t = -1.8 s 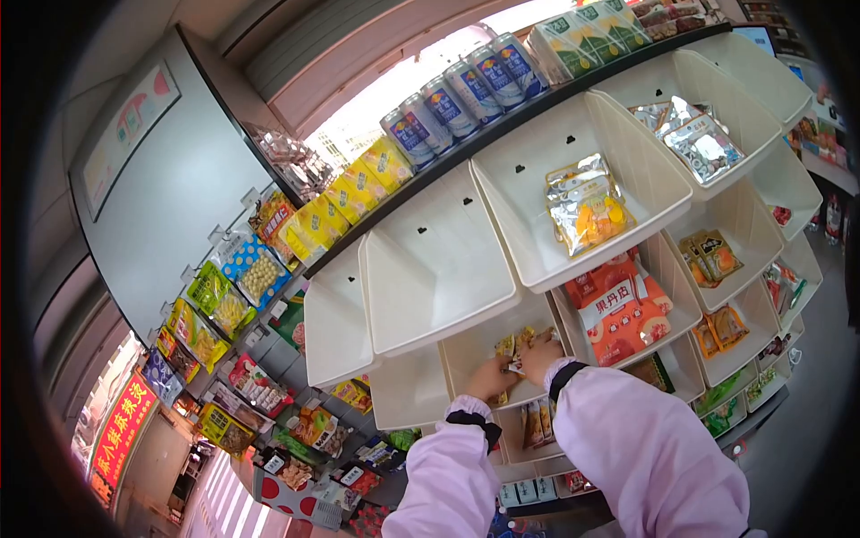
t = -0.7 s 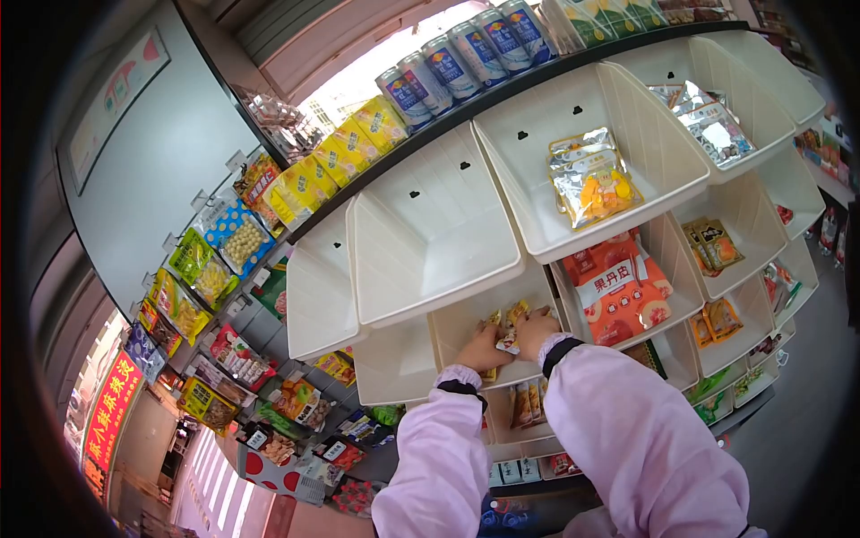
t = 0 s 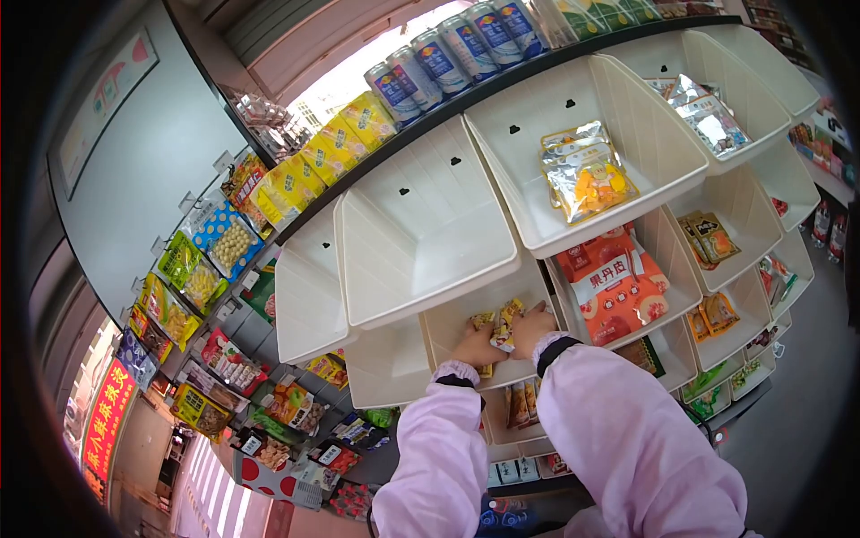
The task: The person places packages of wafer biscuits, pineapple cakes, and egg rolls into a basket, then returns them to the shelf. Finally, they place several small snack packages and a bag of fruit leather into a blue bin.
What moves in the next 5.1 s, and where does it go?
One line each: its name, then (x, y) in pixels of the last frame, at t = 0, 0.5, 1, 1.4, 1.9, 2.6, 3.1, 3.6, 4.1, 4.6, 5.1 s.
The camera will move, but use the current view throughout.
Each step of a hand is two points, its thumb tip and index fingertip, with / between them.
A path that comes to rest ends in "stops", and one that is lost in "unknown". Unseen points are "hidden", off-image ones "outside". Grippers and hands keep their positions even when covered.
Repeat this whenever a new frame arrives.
large bunch of small yellow snack packets: (504, 327) (503, 332) (502, 336) (502, 333) (503, 328) (492, 330) (487, 325) (483, 337) (456, 457) outside outside
left hand: (507, 357)/(491, 323) (503, 363)/(500, 332) (493, 356)/(494, 334) (497, 356)/(495, 335) (506, 332)/(493, 327) (479, 309)/(489, 308) (465, 311)/(472, 307) (470, 330)/(471, 317) (460, 481)/(439, 443) outside outside
right hand: (516, 358)/(524, 315) (514, 362)/(522, 331) (502, 363)/(506, 337) (502, 366)/(508, 339) (499, 357)/(504, 340) (482, 330)/(495, 306) (474, 334)/(493, 292) (475, 356)/(494, 297) (460, 496)/(465, 426) outside outside

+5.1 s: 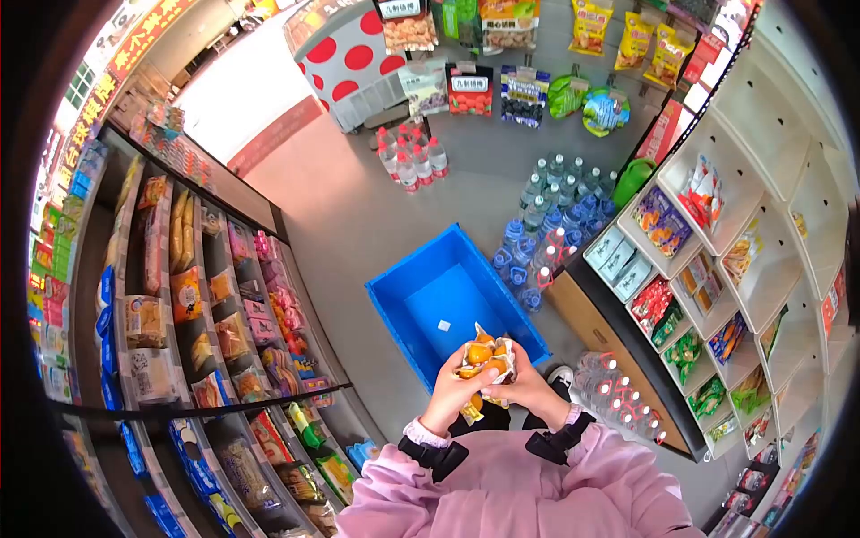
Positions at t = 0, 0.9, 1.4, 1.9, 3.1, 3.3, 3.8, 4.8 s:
large bunch of small yellow snack packets: (485, 362) (468, 367) (469, 359) (472, 368) (466, 362) (468, 361) (468, 361) hidden
left hand: (496, 369)/(488, 345) (472, 366)/(469, 364) (467, 353)/(466, 355) (466, 360)/(471, 363) (466, 369)/(466, 373) (467, 371)/(468, 374) (483, 382)/(486, 386) unknown
right hand: (485, 389)/(501, 341) (469, 376)/(479, 363) (467, 361)/(475, 354) (469, 369)/(478, 365) (468, 372)/(470, 372) (474, 371)/(477, 372) (503, 392)/(502, 393) unknown

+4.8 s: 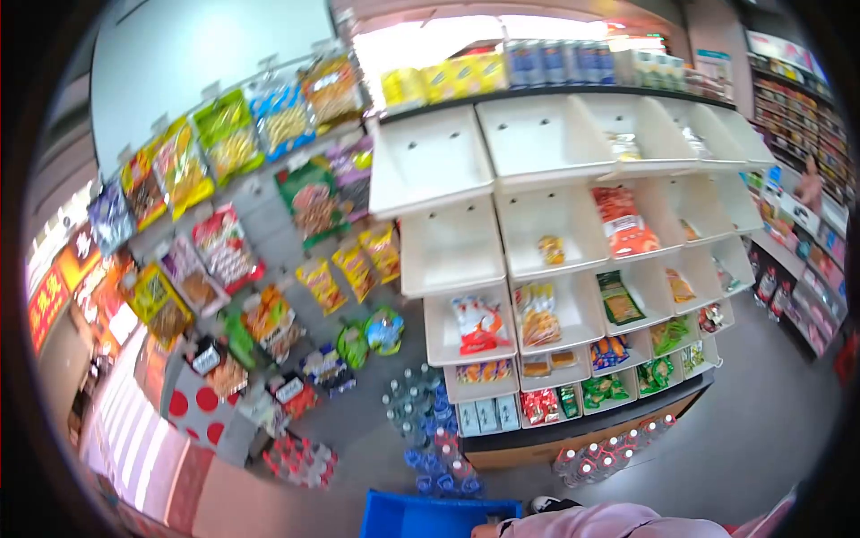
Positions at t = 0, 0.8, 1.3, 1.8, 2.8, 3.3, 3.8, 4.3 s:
small bunch of yellow snack packets: (551, 250) (551, 250) (551, 250) (548, 246) (536, 254) (539, 245) (520, 299) (441, 506)

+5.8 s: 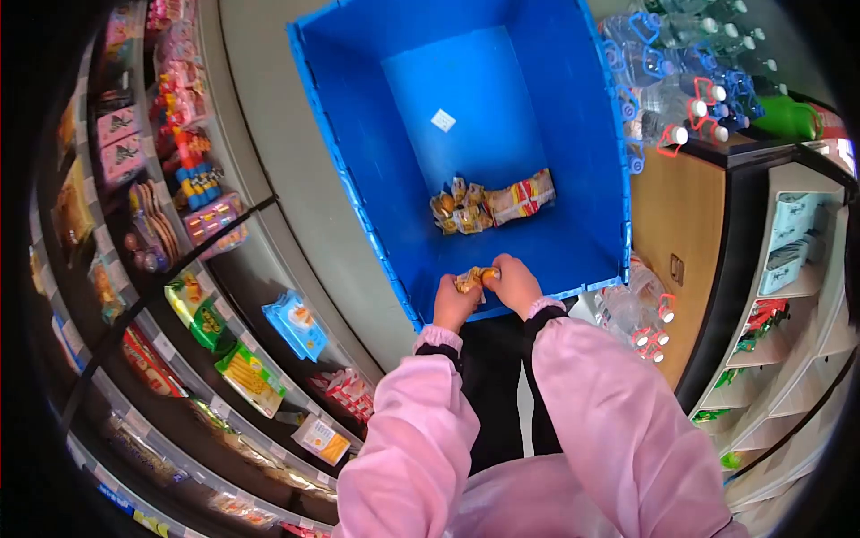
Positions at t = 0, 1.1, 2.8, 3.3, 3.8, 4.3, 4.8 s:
small bunch of yellow snack packets: (476, 278) (471, 224) hidden hidden hidden hidden hidden
left hand: (478, 287)/(461, 280) (462, 249)/(456, 236) unknown
right hand: (488, 278)/(497, 266) (489, 249)/(486, 247) unknown

